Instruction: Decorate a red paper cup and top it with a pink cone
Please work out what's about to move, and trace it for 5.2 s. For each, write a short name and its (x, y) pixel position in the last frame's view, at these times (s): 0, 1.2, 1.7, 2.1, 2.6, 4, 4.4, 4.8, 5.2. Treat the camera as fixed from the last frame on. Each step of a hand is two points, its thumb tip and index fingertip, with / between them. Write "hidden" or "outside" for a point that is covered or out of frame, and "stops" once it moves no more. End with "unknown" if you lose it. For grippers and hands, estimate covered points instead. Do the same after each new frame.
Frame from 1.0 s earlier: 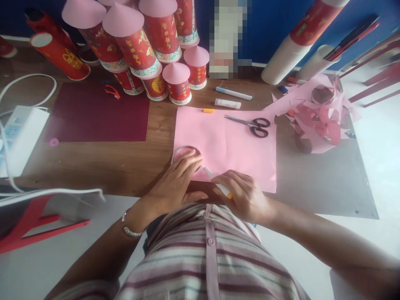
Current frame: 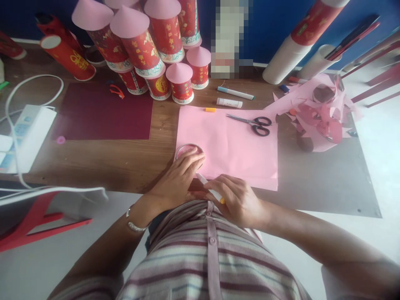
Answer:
white marker with yellow end: (211, 188) (241, 172) (239, 171) (237, 170) (237, 171) (164, 182) (179, 185) (183, 179) (182, 179)
silver metal ring: (189, 157) (188, 156) (189, 156) (188, 157) (188, 158) (181, 161) stops
left hand: (208, 201)/(209, 158) (203, 181)/(209, 161) (197, 179)/(206, 162) (190, 174)/(203, 162) (184, 170)/(200, 161) (158, 189)/(161, 180) (176, 188)/(179, 182) (178, 186)/(184, 177) (178, 185)/(183, 177)
right hand: (207, 195)/(204, 190) (241, 180)/(231, 174) (237, 178)/(228, 172) (235, 177)/(228, 172) (235, 178)/(229, 174) (196, 171)/(177, 152) stops

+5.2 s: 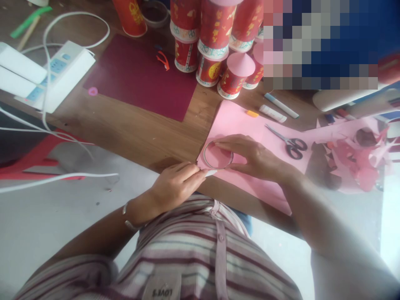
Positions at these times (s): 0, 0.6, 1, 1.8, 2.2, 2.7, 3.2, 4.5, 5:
white marker with yellow end: (208, 173) (196, 169) (192, 163) (192, 152) (192, 159) (231, 112) (276, 89) (268, 142) (273, 143)
silver metal ring: (218, 154) (217, 155) (217, 154) (217, 154) (217, 155) (217, 155) (233, 147) stops
left hand: (202, 178)/(211, 172) (191, 172)/(199, 167) (188, 166)/(192, 162) (187, 156)/(191, 153) (187, 162)/(191, 160) (221, 117)/(225, 111) (269, 92)/(272, 90) (221, 153)/(234, 118) (221, 118)/(221, 100)
right hand: (222, 168)/(212, 145) (222, 168)/(212, 145) (223, 168)/(212, 145) (223, 168)/(212, 144) (223, 168)/(212, 144) (224, 166)/(212, 145) (252, 144)/(243, 129) (275, 138)/(266, 132) (279, 139)/(271, 134)

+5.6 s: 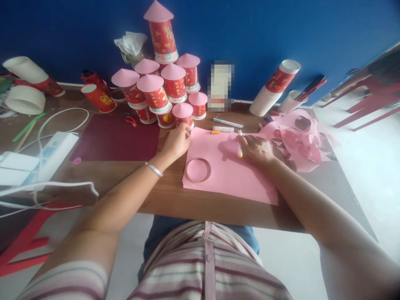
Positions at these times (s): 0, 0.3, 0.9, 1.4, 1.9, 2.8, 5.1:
white marker with yellow end: (240, 146) (240, 146) (220, 124) (218, 140) (230, 134) (215, 138) (232, 129)
yellow marker cap: (215, 132) (215, 132) (216, 124) (207, 143) (202, 139) (199, 140) hidden
left hand: (190, 138)/(190, 131) (188, 139)/(191, 131) (202, 145)/(204, 147) (212, 143)/(207, 142) (203, 140)/(200, 138) (202, 140)/(198, 139) (180, 177)/(180, 181)
right hand: (243, 143)/(237, 140) (243, 143)/(237, 141) (223, 131)/(215, 133) (211, 144)/(205, 142) (223, 131)/(226, 137) (218, 135)/(219, 139) (262, 150)/(260, 150)

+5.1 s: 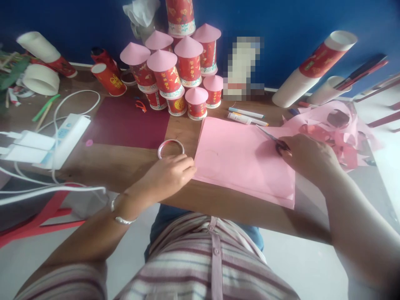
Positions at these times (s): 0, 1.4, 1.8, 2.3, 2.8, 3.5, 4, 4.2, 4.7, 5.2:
black-handled scissors: (277, 142) (252, 150) (252, 150) (252, 149) (252, 149) (254, 147) (274, 130) (308, 124) (331, 108) hidden
pink paper sheet: (245, 159) (245, 159) (245, 159) (244, 158) (246, 154) (248, 157) (256, 153) (262, 145) (256, 157) (247, 131)
left hand: (189, 169)/(188, 173) (186, 168)/(187, 173) (186, 169)/(186, 173) (190, 168)/(188, 172) (196, 158)/(199, 157) (215, 159)/(209, 155) (221, 150)/(210, 161) (217, 152)/(214, 159) (205, 153)/(205, 158) (199, 140)/(188, 151)
right hand: (283, 146)/(279, 146) (261, 156)/(250, 147) (261, 156)/(250, 147) (260, 156)/(250, 147) (259, 155)/(250, 147) (261, 154)/(253, 145) (277, 146)/(274, 132) (296, 138)/(310, 117) (302, 129)/(319, 110) unknown

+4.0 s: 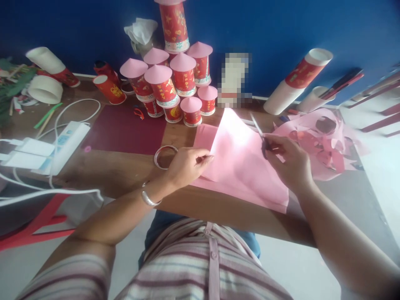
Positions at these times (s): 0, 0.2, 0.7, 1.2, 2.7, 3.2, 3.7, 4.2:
black-handled scissors: (262, 137) (292, 132) (308, 118) hidden (232, 201) (254, 221) (240, 205) (238, 195)
pink paper sheet: (246, 158) (251, 151) (247, 162) (238, 137) (236, 131) (247, 154) (223, 147) (221, 149)
left hand: (214, 156)/(203, 167) (209, 158)/(207, 165) (198, 159)/(198, 163) (192, 146)/(183, 156) (227, 144)/(224, 127) (232, 164)/(231, 153) (215, 163)/(213, 150) (220, 172)/(215, 157)
right hand: (267, 152)/(264, 139) (283, 144)/(294, 125) (287, 137)/(300, 119) unknown

